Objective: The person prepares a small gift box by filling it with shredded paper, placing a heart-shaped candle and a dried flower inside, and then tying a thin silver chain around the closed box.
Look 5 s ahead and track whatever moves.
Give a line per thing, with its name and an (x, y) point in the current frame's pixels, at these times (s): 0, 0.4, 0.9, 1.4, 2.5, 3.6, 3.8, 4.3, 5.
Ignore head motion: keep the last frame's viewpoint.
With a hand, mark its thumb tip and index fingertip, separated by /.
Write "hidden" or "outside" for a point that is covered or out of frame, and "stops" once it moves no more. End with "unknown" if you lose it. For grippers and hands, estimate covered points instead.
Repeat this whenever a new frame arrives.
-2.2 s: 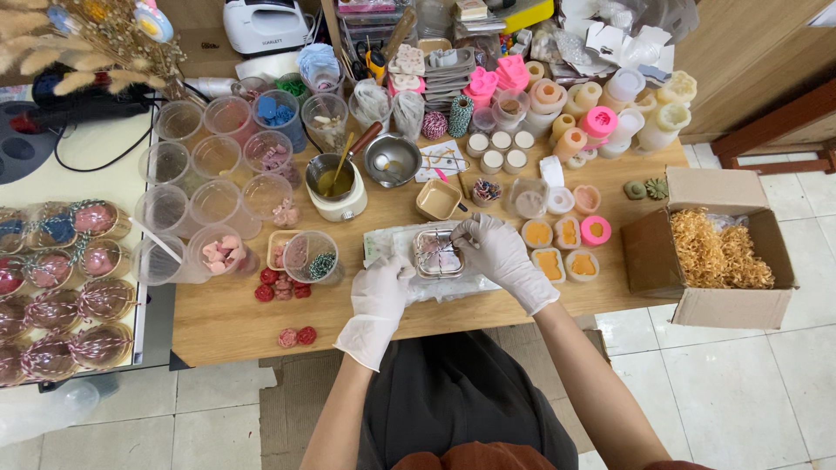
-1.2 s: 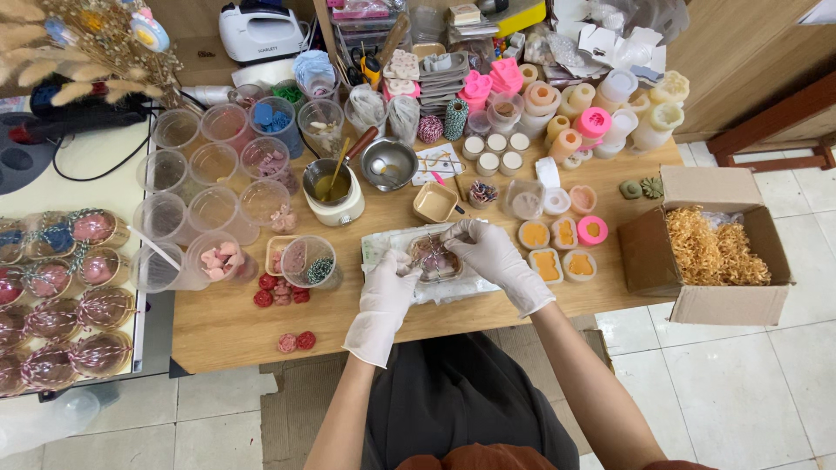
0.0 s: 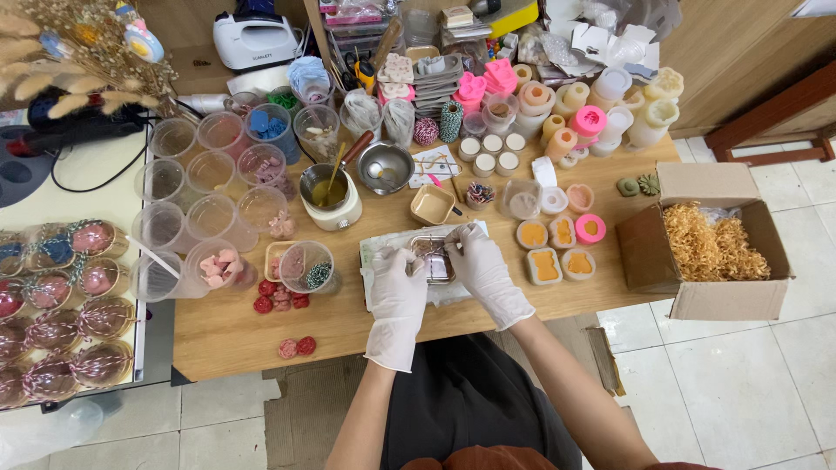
left hand: (425, 262)/(413, 263) (419, 261)/(412, 259) (419, 262)/(414, 259) (427, 245)/(427, 245) (434, 251)/(431, 242) (432, 248)/(431, 244) (433, 248)/(431, 243) (428, 245)/(428, 242) (432, 252)/(431, 249)
right hand: (451, 247)/(455, 241) (453, 239)/(460, 239) (453, 238)/(460, 240) (448, 240)/(454, 240) (436, 238)/(437, 233) (439, 244)/(445, 244) (444, 251)/(452, 253) (441, 246)/(447, 247) (446, 253)/(442, 235)

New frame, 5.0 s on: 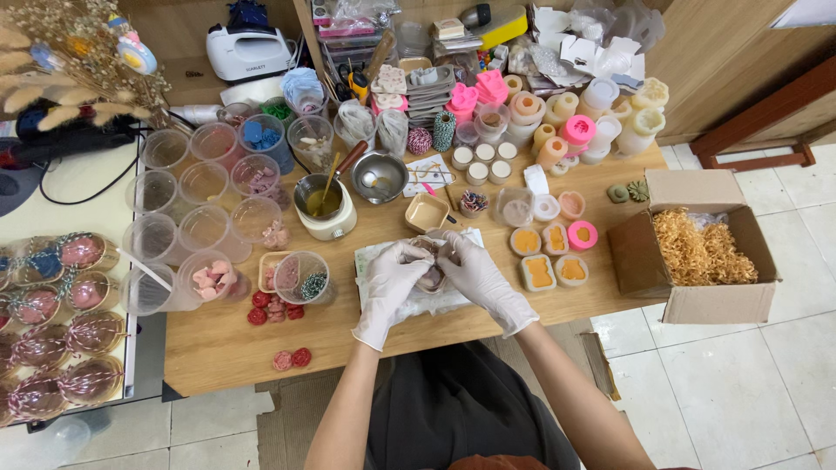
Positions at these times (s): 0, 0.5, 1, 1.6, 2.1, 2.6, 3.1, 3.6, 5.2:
small clear-lidded gift box tied with twine: (427, 264) (426, 267) (425, 267) (424, 268) (424, 268) (424, 266) (424, 265) (423, 264) (64, 206)
left hand: (428, 260)/(427, 257) (422, 265)/(420, 260) (424, 264)/(421, 260) (426, 260)/(417, 257) (425, 262)/(417, 257) (418, 269)/(408, 267) (410, 275)/(403, 268) (408, 282)/(393, 259) outside/(2, 213)
right hand: (441, 261)/(438, 244) (435, 265)/(432, 260) (432, 266)/(431, 261) (431, 265)/(436, 261) (439, 253)/(441, 253) (441, 255)/(444, 251) (445, 257)/(451, 254) (454, 267)/(463, 247) (444, 268)/(444, 252)

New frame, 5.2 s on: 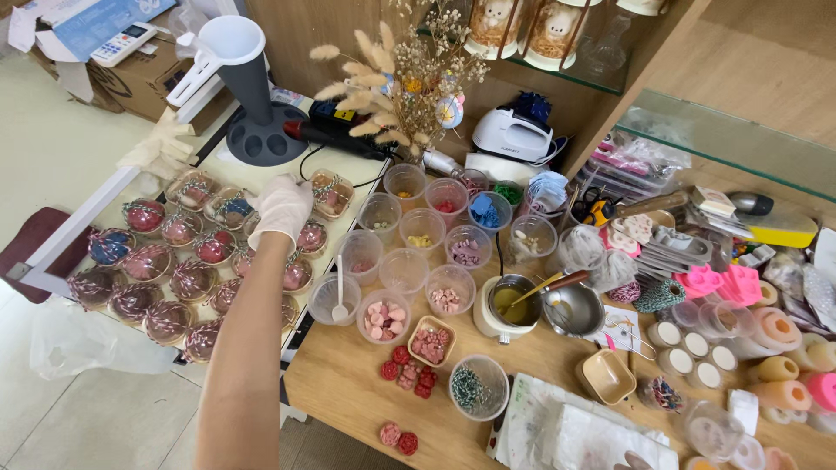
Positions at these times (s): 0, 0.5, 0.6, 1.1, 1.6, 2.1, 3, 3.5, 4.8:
square tan paper tray: (607, 376) (607, 376) (607, 376) (607, 376) (607, 376) (598, 366) (620, 461) (614, 454) (614, 454)
left hand: (308, 181)/(301, 186) (308, 191)/(300, 200) (309, 192)/(301, 199) (316, 191)/(304, 187) (554, 380)/(558, 353) outside outside outside outside

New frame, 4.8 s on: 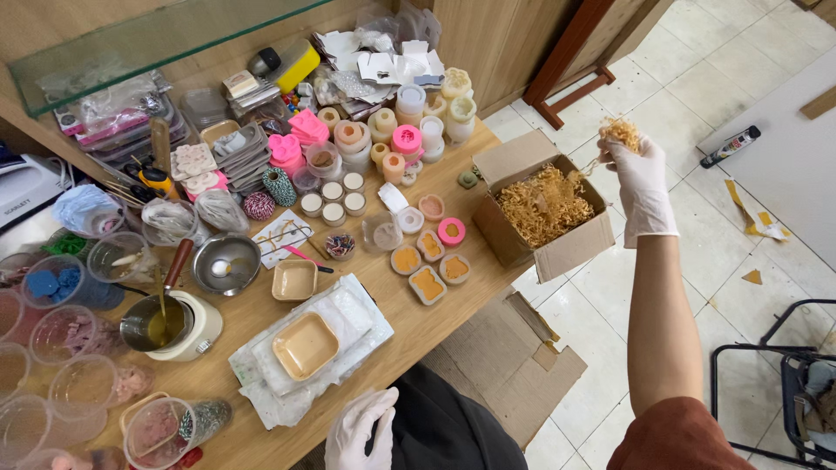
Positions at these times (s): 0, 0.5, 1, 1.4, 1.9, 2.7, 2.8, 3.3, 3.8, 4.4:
small clump of shredded paper: (618, 134) (561, 182) (539, 200) (578, 163) (563, 145) (309, 315) (311, 311) (295, 349) (292, 355) (299, 347)
left hand: (392, 409)/(391, 398) (382, 413)/(381, 400) (383, 415)/(383, 404) (381, 417)/(381, 405) (378, 408)/(376, 393) (255, 431)/(249, 417) (256, 431)/(251, 418) (265, 434)/(257, 422) (309, 396)/(282, 368) (327, 390)/(296, 367)
right hand: (606, 135)/(606, 134) (552, 192)/(557, 183) (540, 212)/(539, 192) (566, 165)/(568, 162) (567, 129)/(555, 132) (286, 320)/(278, 330) (290, 317)/(284, 326) (298, 367)/(278, 328) (311, 359)/(299, 349) (307, 349)/(302, 338)

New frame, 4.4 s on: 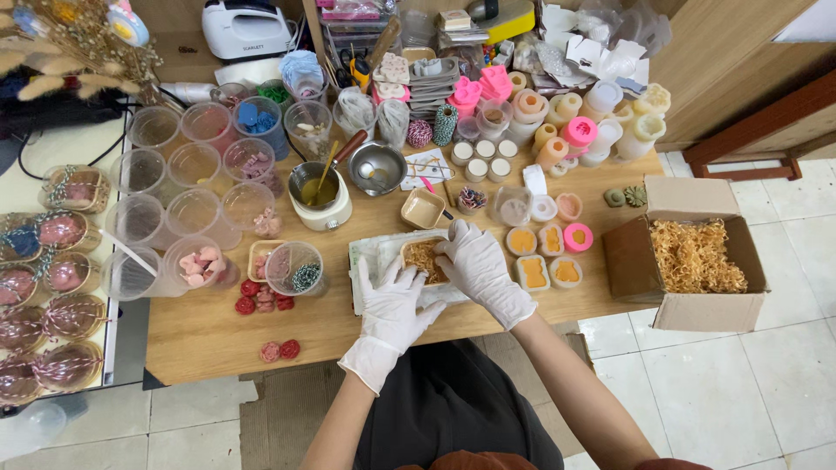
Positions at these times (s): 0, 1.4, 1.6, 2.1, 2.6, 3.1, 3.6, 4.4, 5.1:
loose tuft of shredded paper: hidden hidden hidden hidden (739, 236) outside outside (499, 180) (420, 256)
left hand: (441, 306)/(421, 274) (433, 298)/(415, 300) (449, 320)/(436, 326) (507, 356)/(509, 354) (511, 347)/(512, 345) (485, 330)/(483, 321) (482, 323)/(480, 298) (375, 284)/(366, 262) (375, 296)/(371, 279)
right hand: (439, 265)/(438, 253) (529, 253)/(527, 234) (668, 253)/(668, 236) (673, 247)/(667, 237) (770, 233)/(770, 226) outside outside (532, 176)/(532, 155) (443, 250)/(443, 241)

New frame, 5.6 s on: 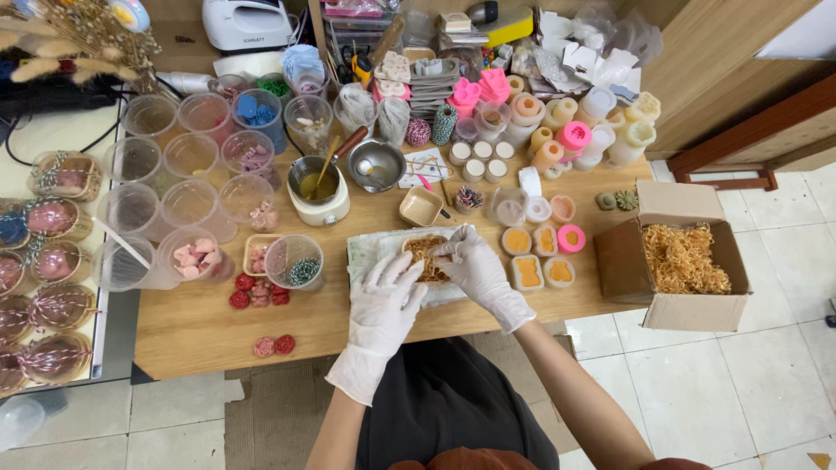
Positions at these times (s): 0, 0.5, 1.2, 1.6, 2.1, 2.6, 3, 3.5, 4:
left hand: (417, 285)/(415, 267) (449, 290)/(429, 260) (442, 287)/(423, 252) (421, 293)/(419, 269) (438, 294)/(430, 270) (446, 291)/(435, 265) (450, 297)/(435, 266) (446, 294)/(433, 269) (446, 294)/(436, 260)
right hand: (442, 265)/(437, 253) (451, 264)/(446, 248) (455, 263)/(455, 243) (460, 290)/(459, 278) (441, 279)/(440, 268) (439, 261)/(447, 245) (453, 261)/(447, 237) (442, 266)/(442, 244) (446, 267)/(444, 239)

